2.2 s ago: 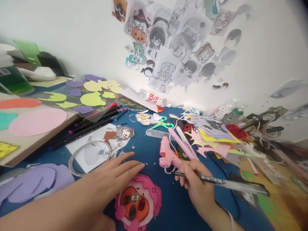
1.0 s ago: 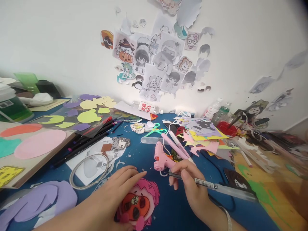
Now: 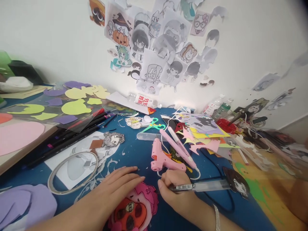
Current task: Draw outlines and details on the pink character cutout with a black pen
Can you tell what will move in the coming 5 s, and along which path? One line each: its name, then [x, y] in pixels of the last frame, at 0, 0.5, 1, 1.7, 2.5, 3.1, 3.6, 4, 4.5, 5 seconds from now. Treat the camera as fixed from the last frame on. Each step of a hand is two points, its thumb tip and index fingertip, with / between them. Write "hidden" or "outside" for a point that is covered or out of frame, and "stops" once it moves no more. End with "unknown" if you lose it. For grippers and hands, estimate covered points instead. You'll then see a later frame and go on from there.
black pen: [197, 187] [195, 188] [195, 187] [194, 179] [196, 180] [222, 185] [226, 191] [224, 198] [196, 211] [181, 213]
pink character cutout: [132, 209] [133, 212] [133, 213] [134, 212] [133, 212] [129, 203] [132, 203] [138, 197] [139, 200] [139, 201]
left hand: [111, 229]/[137, 182] [117, 230]/[138, 183] [117, 229]/[139, 183] [116, 230]/[137, 184] [110, 226]/[137, 183] outside/[132, 176] outside/[136, 173] [122, 222]/[138, 171] [123, 226]/[141, 177] [131, 225]/[138, 177]
right hand: [161, 176]/[164, 194] [158, 177]/[161, 196] [158, 178]/[163, 197] [160, 177]/[166, 197] [163, 174]/[172, 193] [179, 166]/[185, 183] [181, 169]/[186, 186] [182, 172]/[184, 187] [163, 197]/[168, 204] [164, 201]/[166, 214]

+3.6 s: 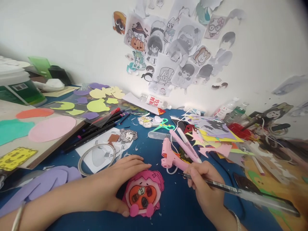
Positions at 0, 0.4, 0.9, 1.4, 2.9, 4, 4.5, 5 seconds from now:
black pen: [236, 191] [233, 197] [205, 206] [189, 207] [187, 207] [189, 207] stops
pink character cutout: [143, 193] [148, 189] [149, 192] [150, 192] [147, 190] stops
left hand: [126, 216]/[147, 167] [134, 208]/[149, 165] [135, 212]/[151, 171] [141, 213]/[149, 170] [152, 219]/[148, 161] stops
right hand: [190, 167]/[195, 183] [191, 170]/[193, 183] [173, 190]/[178, 197] [173, 195]/[175, 206] [173, 198]/[176, 210] [172, 199]/[179, 210] [174, 197]/[181, 211] [174, 200]/[181, 211]

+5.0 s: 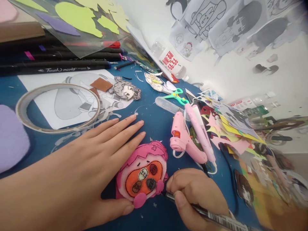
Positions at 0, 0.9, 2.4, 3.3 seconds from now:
right hand: [177, 191]/[190, 214] [171, 185]/[189, 207] [176, 187]/[179, 210] [175, 183]/[179, 204]

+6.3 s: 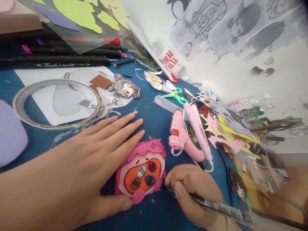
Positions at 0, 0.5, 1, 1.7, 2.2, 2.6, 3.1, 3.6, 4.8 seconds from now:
black pen: hidden hidden [207, 204] [206, 205] [205, 207] [204, 206] [206, 210] [204, 210] [256, 214]
left hand: [139, 206]/[152, 132] [139, 208]/[153, 134] [137, 208]/[152, 134] [137, 209]/[152, 134] [138, 206]/[151, 132] [138, 207]/[153, 133] [138, 207]/[152, 133] [130, 196]/[148, 134] [114, 180]/[154, 140]

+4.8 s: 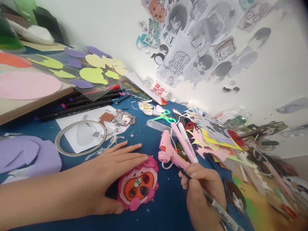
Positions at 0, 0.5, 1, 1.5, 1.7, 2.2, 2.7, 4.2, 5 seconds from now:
black pen: [212, 201] [179, 218] [153, 226] [152, 227] [151, 227] [154, 229] [155, 230] stops
left hand: [117, 196]/[147, 157] [125, 198]/[148, 163] [126, 195]/[147, 163] [128, 195]/[147, 162] [129, 196]/[147, 163] [128, 195]/[147, 163] stops
right hand: [193, 176]/[190, 180] [167, 208]/[166, 204] [152, 216]/outside [154, 217]/outside [152, 216]/outside [152, 219]/outside [155, 214]/outside [157, 216]/outside [158, 216]/outside

